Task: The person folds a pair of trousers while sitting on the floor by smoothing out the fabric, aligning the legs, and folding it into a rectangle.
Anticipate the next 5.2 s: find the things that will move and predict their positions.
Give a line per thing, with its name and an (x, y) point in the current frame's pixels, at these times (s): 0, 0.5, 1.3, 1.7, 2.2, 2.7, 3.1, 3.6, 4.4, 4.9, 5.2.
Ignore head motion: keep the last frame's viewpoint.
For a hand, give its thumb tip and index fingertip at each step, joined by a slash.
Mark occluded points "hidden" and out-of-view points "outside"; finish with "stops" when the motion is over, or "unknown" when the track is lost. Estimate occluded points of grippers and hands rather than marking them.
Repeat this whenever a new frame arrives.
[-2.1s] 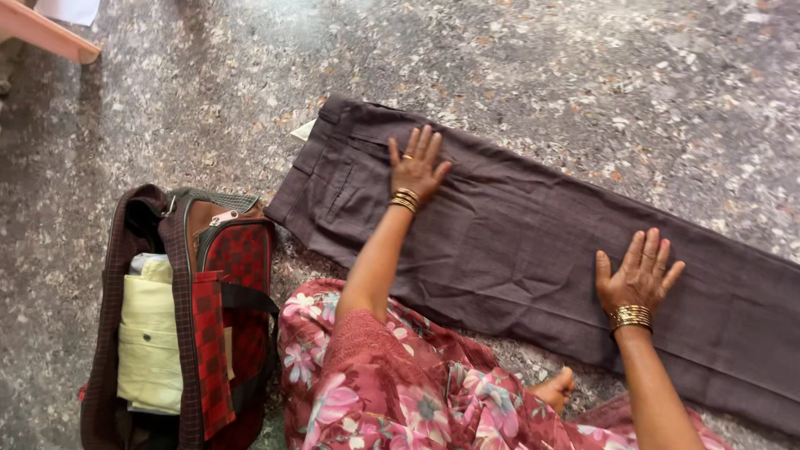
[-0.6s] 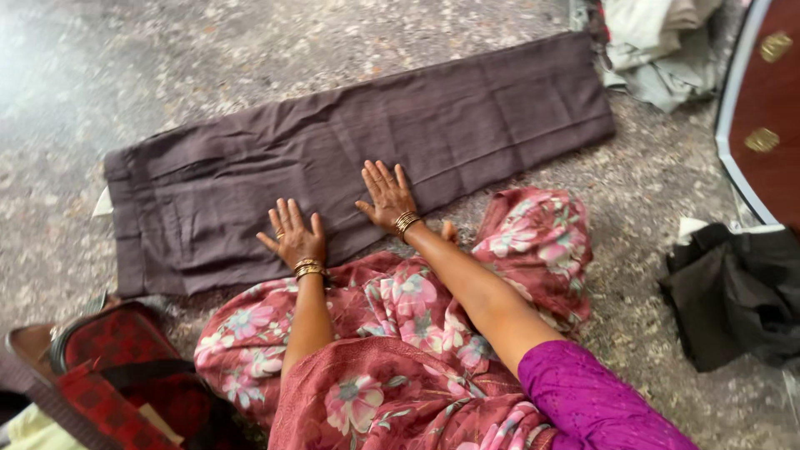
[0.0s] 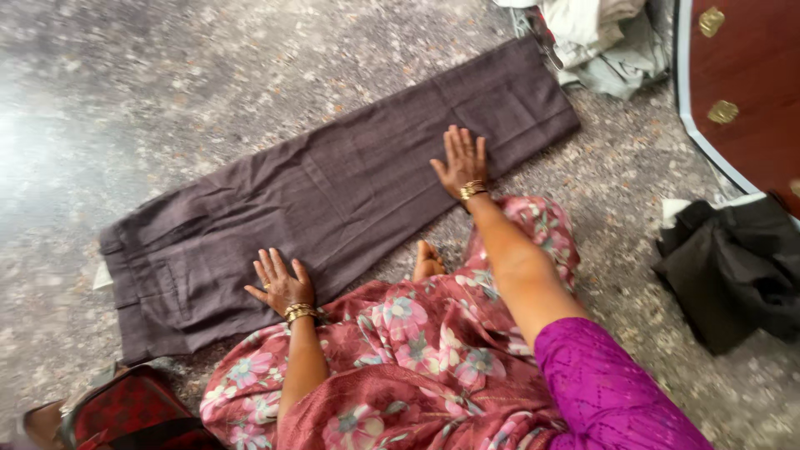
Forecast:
dark brown trousers: (344, 194) (344, 194) (349, 180) (328, 171) (335, 205) (298, 226) (297, 233) (299, 224) (306, 229) (303, 228) (296, 228)
left hand: (296, 260)/(273, 249) (296, 258)/(274, 245) (281, 247)/(257, 233) (342, 234)/(327, 211) (358, 269)/(337, 246) (366, 277)/(341, 252) (368, 278)/(342, 253) (366, 261)/(353, 246) (393, 179)/(379, 184) (388, 175)/(372, 174) (387, 180)/(372, 175)
right hand: (433, 161)/(448, 132) (494, 122)/(511, 91) (544, 101)/(590, 97) (510, 100)/(547, 121) (514, 114)/(541, 117) (433, 195)/(415, 182) (429, 197)/(418, 190) (422, 189)/(428, 172) (454, 160)/(468, 145) stops

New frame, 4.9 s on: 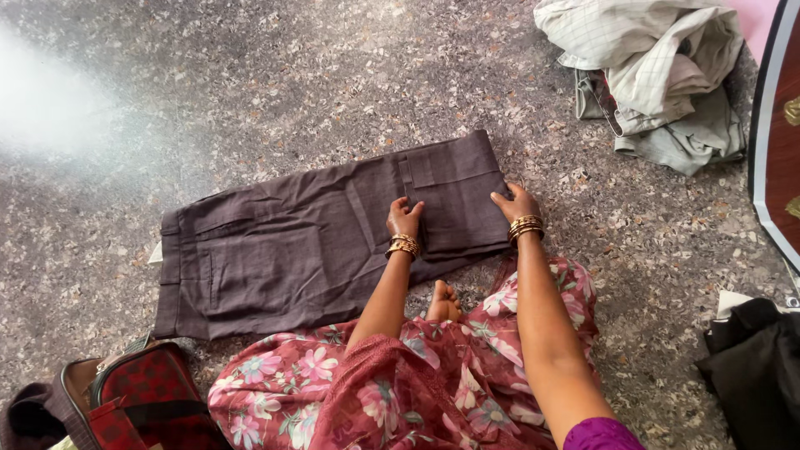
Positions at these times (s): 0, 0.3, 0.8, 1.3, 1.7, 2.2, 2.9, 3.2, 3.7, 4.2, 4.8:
dark brown trousers: (331, 244) (325, 243) (332, 239) (332, 239) (332, 239) (332, 239) (332, 239) (332, 238) (337, 256) (314, 261) (319, 242)
left hand: (419, 205)/(404, 201) (417, 209)/(404, 203) (451, 220)/(440, 194) (445, 224)/(436, 199) (445, 223)/(435, 198) (444, 225)/(433, 200) (445, 230)/(435, 205) (440, 247)/(434, 221) (474, 255)/(468, 229) (382, 242)/(413, 237) (385, 250)/(374, 240)
right hand: (492, 197)/(505, 187) (489, 201)/(500, 190) (451, 197)/(464, 169) (446, 191)/(452, 164) (447, 171)/(458, 146) (428, 174)/(433, 150) (479, 193)/(509, 175) (493, 204)/(518, 192) (518, 193)/(533, 178) (387, 226)/(395, 207) (452, 232)/(468, 217)

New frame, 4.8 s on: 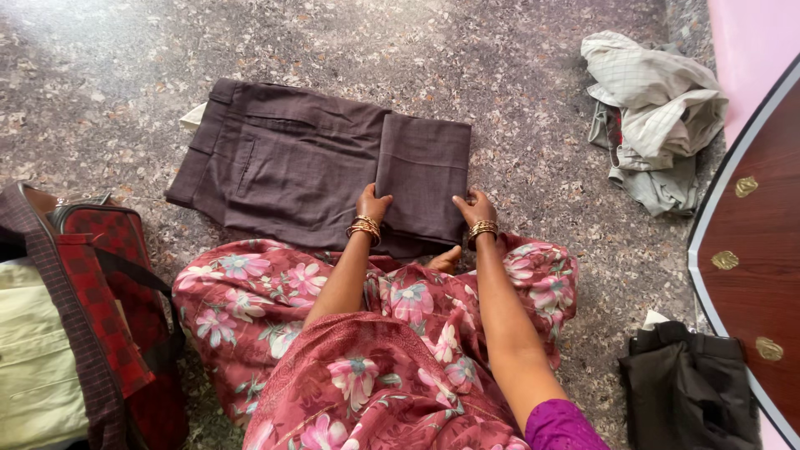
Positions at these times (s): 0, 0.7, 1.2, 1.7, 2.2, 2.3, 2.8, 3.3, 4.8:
dark brown trousers: (322, 169) (330, 171) (330, 171) (330, 171) (330, 171) (330, 171) (348, 174) (344, 181) (338, 174)
left hand: (389, 196)/(379, 184) (405, 197)/(398, 171) (414, 205)/(406, 180) (411, 199)/(408, 175) (407, 213)/(402, 190) (403, 219)/(397, 195) (421, 234)/(414, 210) (418, 228)/(417, 210) (378, 206)/(364, 212)
right hand: (455, 198)/(471, 191) (434, 192)/(448, 169) (374, 161)/(384, 138) (422, 143)/(439, 122) (431, 177)/(454, 159) (446, 178)/(471, 162) (464, 194)/(478, 178) (421, 162)/(445, 137) (378, 165)/(409, 148)

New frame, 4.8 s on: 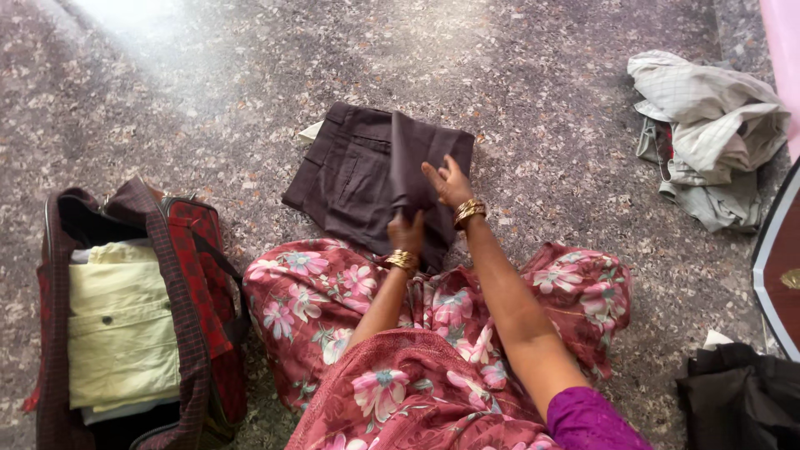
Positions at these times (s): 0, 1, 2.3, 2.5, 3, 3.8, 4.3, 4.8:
dark brown trousers: (385, 181) (428, 187) (422, 190) stops
left hand: (421, 211)/(407, 217) (442, 227)/(433, 205) (365, 207)/(345, 192) (365, 207)/(345, 192) (469, 228)/(463, 200) (454, 229)/(451, 208) (477, 223)/(473, 199) (474, 224)/(466, 205)
right hand: (425, 169)/(453, 158) (533, 186)/(558, 168) (470, 183)/(475, 165) (456, 188)/(462, 168) (484, 177)/(489, 157) (449, 188)/(455, 171) (524, 201)/(540, 197) (441, 175)/(448, 153)

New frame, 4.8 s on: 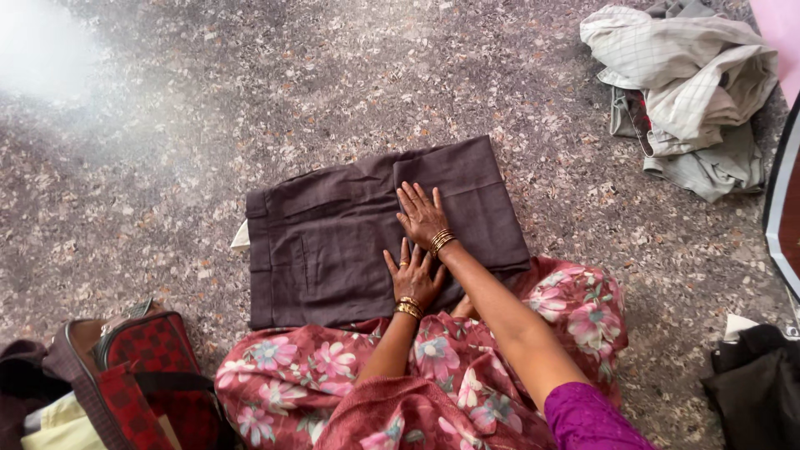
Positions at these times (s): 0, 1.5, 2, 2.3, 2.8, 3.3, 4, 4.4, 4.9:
dark brown trousers: (381, 235) (351, 247) (322, 259) (335, 250) (357, 248) (366, 249) (430, 241) (411, 234) (416, 236)
left hand: (443, 266)/(432, 245) (430, 268)/(422, 243) (301, 270)/(334, 250) (318, 270)/(325, 260) (351, 281)/(353, 269) (378, 282)/(375, 261) (322, 282)/(294, 280) (293, 279)/(272, 281) (271, 276)/(252, 279)
right hand: (399, 215)/(401, 188) (446, 208)/(454, 186) (321, 250)/(323, 218) (389, 234)/(400, 210) (429, 238)/(440, 217) (368, 254)/(371, 219) (475, 240)/(497, 204) (468, 237)/(462, 210) (593, 188)/(600, 157)

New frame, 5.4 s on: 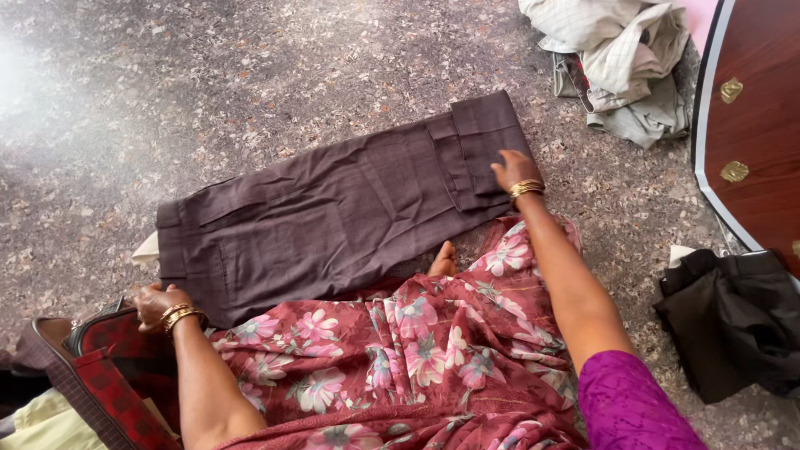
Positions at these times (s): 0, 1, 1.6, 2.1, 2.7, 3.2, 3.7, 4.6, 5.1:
dark brown trousers: (344, 212) (329, 223) (333, 222) (332, 220) (326, 220) stops
left hand: (183, 276)/(163, 279) (389, 268)/(379, 238) (407, 189)/(411, 191) (432, 159)/(427, 158) (417, 156)/(409, 141) (352, 181)/(340, 164) (353, 184)/(340, 166) (364, 226)/(345, 222) (374, 239)/(367, 238)
right hand: (493, 162)/(503, 147) (449, 183)/(454, 171) (444, 191)/(444, 171) (431, 211)/(436, 171) (426, 197)/(428, 163) (359, 221)/(356, 189) (355, 228)/(354, 195) (457, 180)/(464, 164) (468, 188)/(480, 178)

